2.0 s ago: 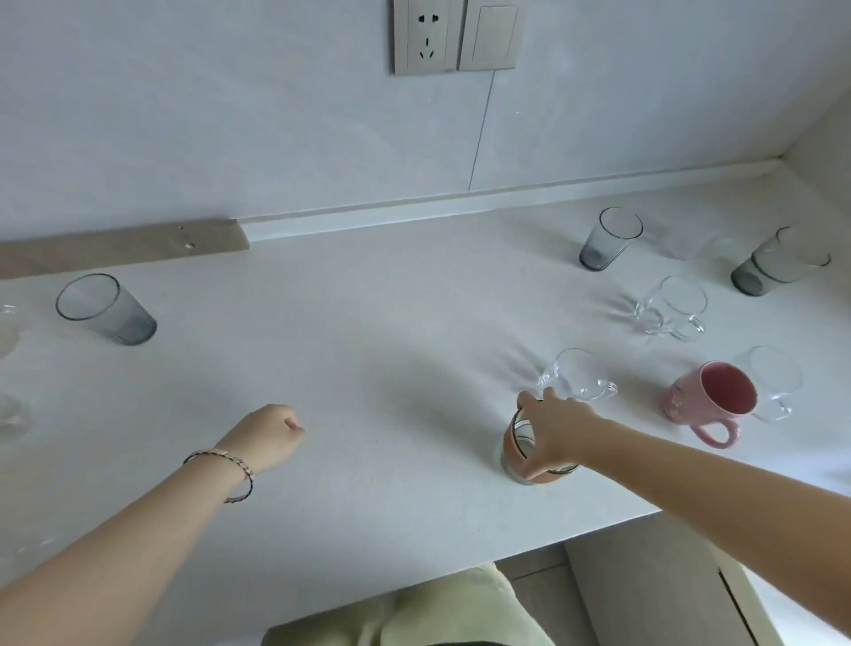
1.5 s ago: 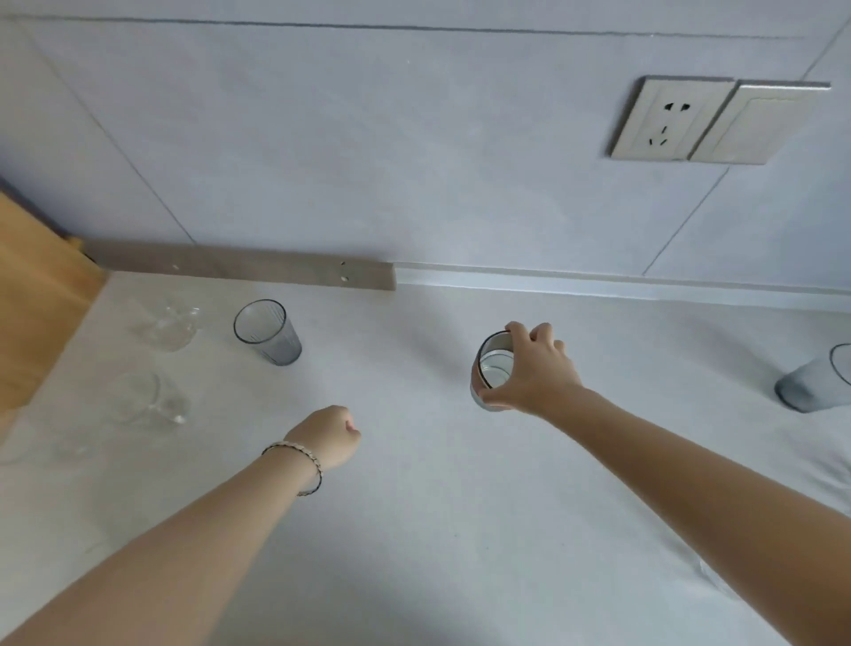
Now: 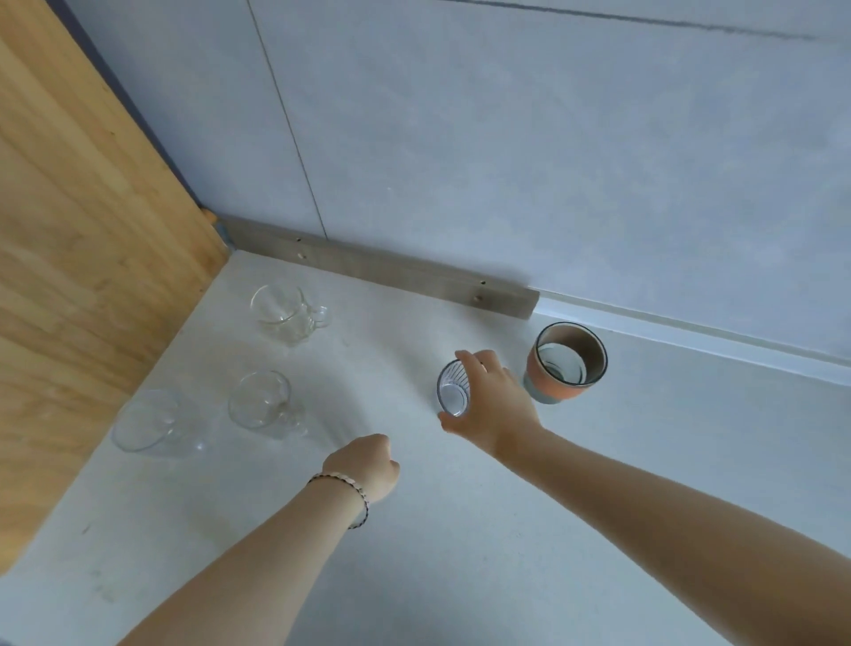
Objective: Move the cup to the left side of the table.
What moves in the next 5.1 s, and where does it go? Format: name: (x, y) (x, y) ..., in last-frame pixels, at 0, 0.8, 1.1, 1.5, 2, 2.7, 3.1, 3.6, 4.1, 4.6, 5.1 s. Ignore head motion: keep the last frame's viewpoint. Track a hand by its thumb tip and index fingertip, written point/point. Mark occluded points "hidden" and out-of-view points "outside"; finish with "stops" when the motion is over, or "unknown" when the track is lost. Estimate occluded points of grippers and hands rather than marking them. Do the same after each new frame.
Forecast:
gray ribbed tumbler: (459, 390) (661, 396) (670, 398) stops
clear glass mug: hidden (237, 615) (237, 615) (234, 610) (231, 604) (563, 466) (543, 444) stops
clear glass mug: (265, 404) (265, 404) (265, 404) (265, 404) (265, 404) (265, 404) (265, 404) (265, 404) (256, 401) (426, 494) (702, 525)
left hand: (384, 451)/(384, 461) (484, 498)/(489, 507) (469, 539)/(469, 543) (275, 585)/(286, 596) (147, 575)/(152, 588) (341, 515)/(345, 532) (354, 531)/(362, 550) (253, 549)/(254, 568) (147, 534)/(136, 550) (285, 497)/(285, 515) (455, 536)/(461, 551)
right hand: (438, 412)/(457, 347) (647, 404)/(685, 360) (652, 470)/(647, 423) (433, 594)/(418, 539) (256, 596)/(286, 619) (584, 471)/(599, 525) (565, 443)/(578, 493) (382, 504)/(392, 481) (251, 436)/(239, 372) (397, 516)/(428, 440) (684, 538)/(712, 479)

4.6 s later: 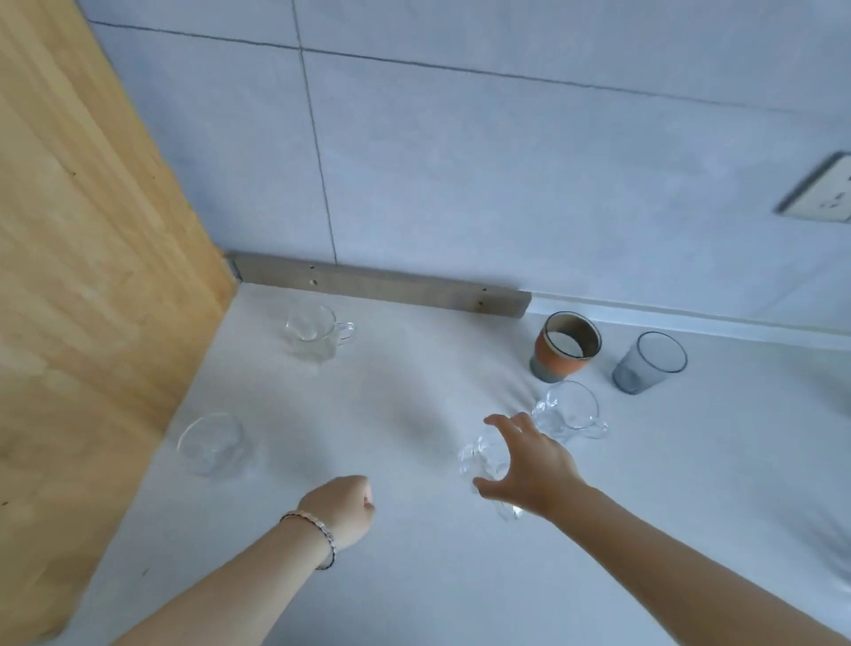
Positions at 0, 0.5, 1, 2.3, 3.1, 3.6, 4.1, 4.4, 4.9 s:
clear glass mug: (489, 461) (692, 449) (648, 412) hidden (654, 415) stops
clear glass mug: (215, 446) (215, 446) (215, 446) (216, 450) (594, 475) (564, 482) hidden hidden hidden
yellowish clear glass mug: (315, 333) (315, 333) (315, 333) (315, 333) (315, 333) (315, 333) (315, 333) (303, 330) (364, 360)
left hand: (359, 492)/(365, 507) (513, 496)/(521, 507) (506, 499)/(512, 510) (167, 548)/(166, 557) (413, 487)/(416, 496) (411, 503)/(415, 512) (299, 460)/(304, 462) (259, 440)/(263, 444) (289, 435)/(295, 442)
right hand: (474, 479)/(481, 416) (684, 457)/(692, 413) (633, 423)/(653, 386) (230, 482)/(195, 431) (574, 495)/(592, 438) (542, 484)/(559, 441) (349, 368)/(348, 328) (303, 354)/(296, 296) (348, 384)/(364, 328)

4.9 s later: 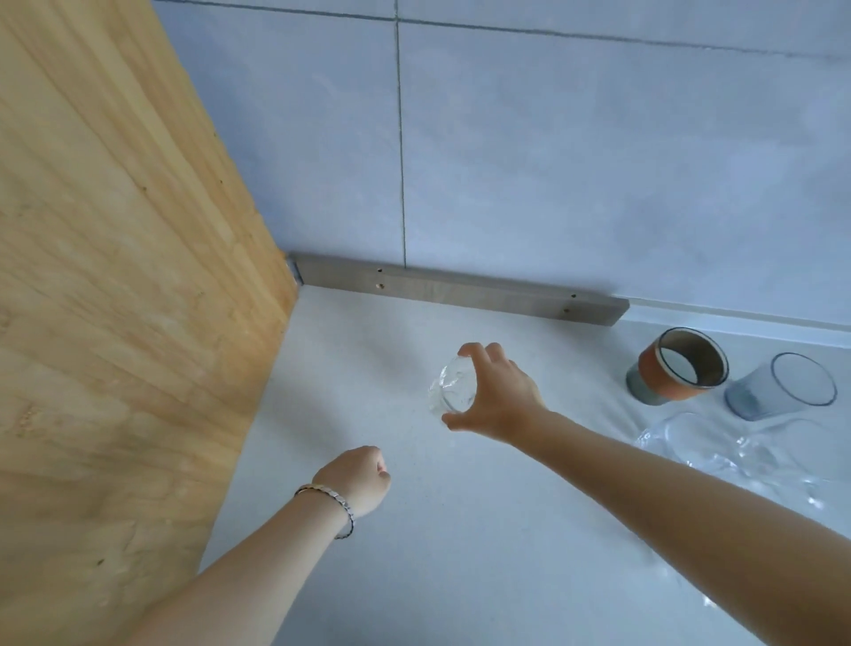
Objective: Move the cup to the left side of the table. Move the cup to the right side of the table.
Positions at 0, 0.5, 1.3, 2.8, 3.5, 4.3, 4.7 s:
yellowish clear glass mug: (456, 386) outside (801, 549) stops
left hand: (374, 466)/(381, 474) (579, 533)/(581, 546) (715, 618)/outside outside outside outside outside
right hand: (443, 417)/(455, 350) (848, 513)/outside (802, 582)/(818, 512) outside outside outside outside

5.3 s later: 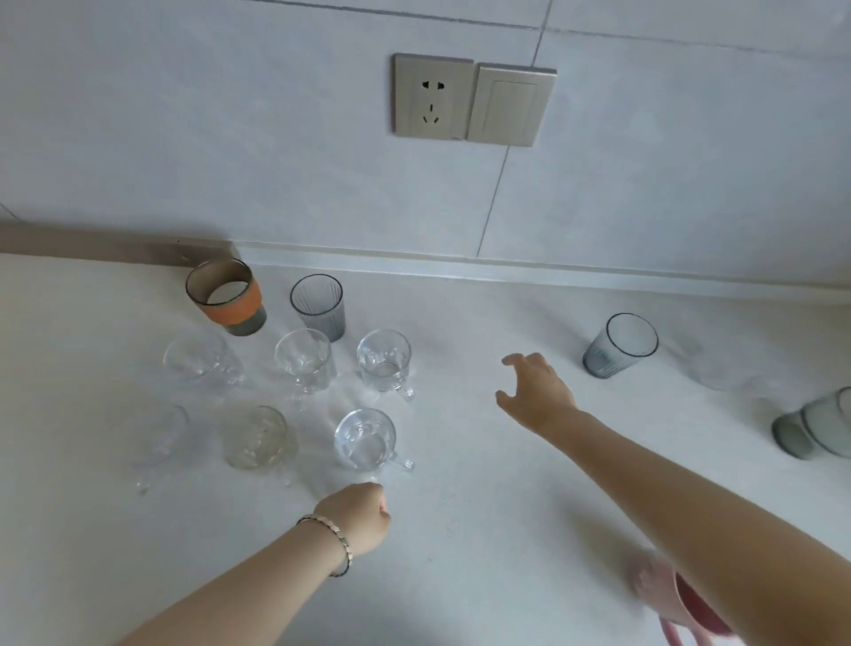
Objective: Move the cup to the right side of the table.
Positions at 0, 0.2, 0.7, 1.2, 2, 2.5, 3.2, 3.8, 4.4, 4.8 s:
gray ribbed tumbler: (620, 345) (620, 345) (608, 349) (499, 350) (387, 304) stops
pink ceramic mug: (682, 599) (682, 599) (682, 599) (682, 599) (682, 599) (682, 599) (655, 568) (509, 350) (447, 318) (449, 320)
left hand: (379, 501)/(379, 517) (442, 488)/(446, 499) (466, 468)/(470, 477) (337, 507)/(338, 519) (279, 511)/(269, 517) (352, 517)/(350, 519) (435, 524)/(446, 537) (370, 511)/(375, 517) (362, 501)/(368, 511) (430, 502)/(436, 512)
right hand: (500, 389)/(505, 356) (597, 368)/(596, 341) (601, 357)/(624, 322) (487, 361)/(506, 311) (371, 317)/(400, 274) (596, 446)/(601, 439) (660, 586)/(664, 535) (503, 368)/(508, 318) (444, 345)/(462, 291) (602, 453)/(593, 430)

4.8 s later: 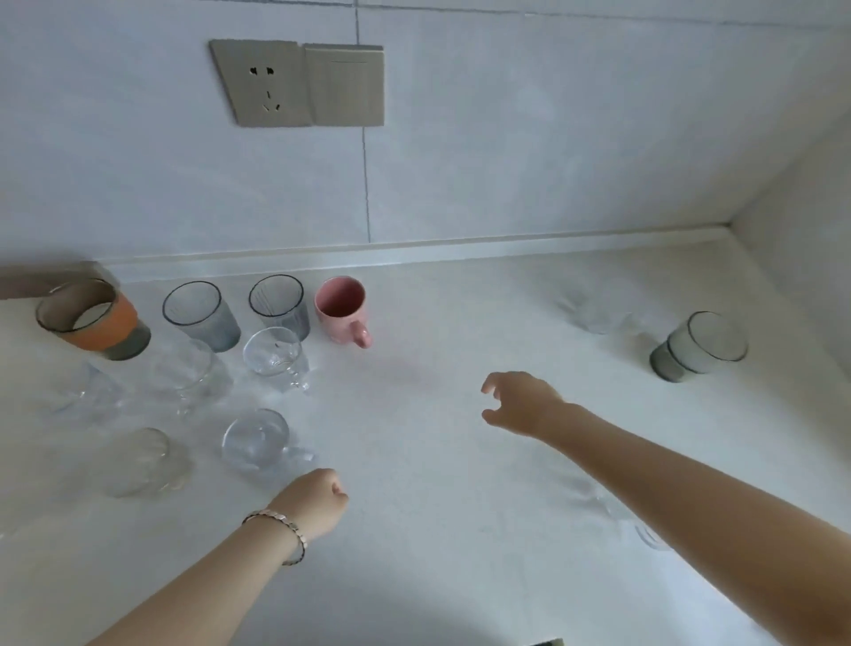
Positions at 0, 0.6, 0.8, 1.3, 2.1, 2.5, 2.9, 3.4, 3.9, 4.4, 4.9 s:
clear glass mug: (628, 513) (629, 488) (563, 450) (369, 370) stops
clear glass mug: (605, 305) (605, 305) (605, 305) (605, 305) (605, 305) (602, 303) (590, 311) (441, 345) (450, 357) stops
smoky green tumbler: (697, 346) (697, 346) (697, 346) (697, 346) (697, 346) (697, 346) (697, 346) (697, 346) (697, 346) (691, 344) (645, 343)
left hand: (334, 489)/(340, 497) (405, 484)/(412, 497) (361, 494)/(370, 506) (287, 508)/(290, 519) (417, 449)/(422, 460) (471, 405)/(478, 414) (441, 410)/(445, 419) (363, 457)/(370, 466) (365, 467)/(368, 475) (458, 437)/(467, 448) (435, 432)/(441, 441)
right hand: (488, 409)/(483, 389) (614, 511)/(618, 449) (553, 475)/(567, 413) (378, 393)/(371, 338) (572, 384)/(565, 366) (602, 313)/(629, 278) (578, 324)/(610, 290) (433, 371)/(449, 318) (475, 398)/(491, 336) (669, 348)/(688, 311) (639, 350)/(661, 304)

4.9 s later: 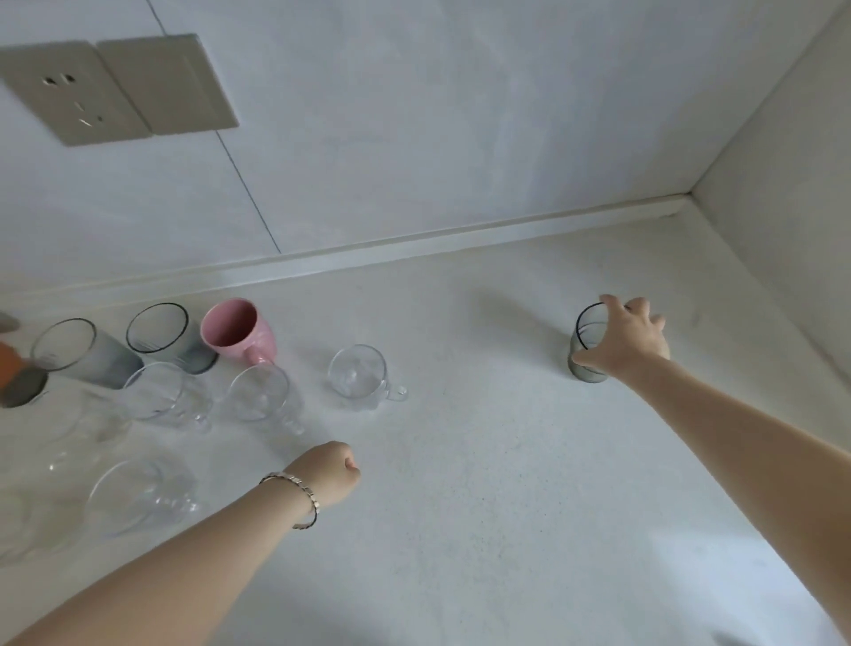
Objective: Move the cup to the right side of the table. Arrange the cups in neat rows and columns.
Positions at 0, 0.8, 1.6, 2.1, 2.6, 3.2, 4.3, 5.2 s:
smoky green tumbler: (596, 342) (337, 312) stops
small glass with red print: hidden hidden outside outside outside (333, 468) (355, 452) (355, 452)
clear glass mug: outside outside outside outside outside hidden outside (396, 569)
left hand: (346, 464)/(349, 475) (245, 497)/(255, 506) (377, 543)/(369, 564) outside (379, 624)/(379, 645) (155, 583)/(147, 606) outside (209, 603)/(196, 635)
right hand: (578, 356)/(603, 301) (307, 332)/(323, 270) (567, 564)/(585, 535) outside outside/(601, 630) (325, 466)/(356, 415) outside (363, 638)/(384, 530)

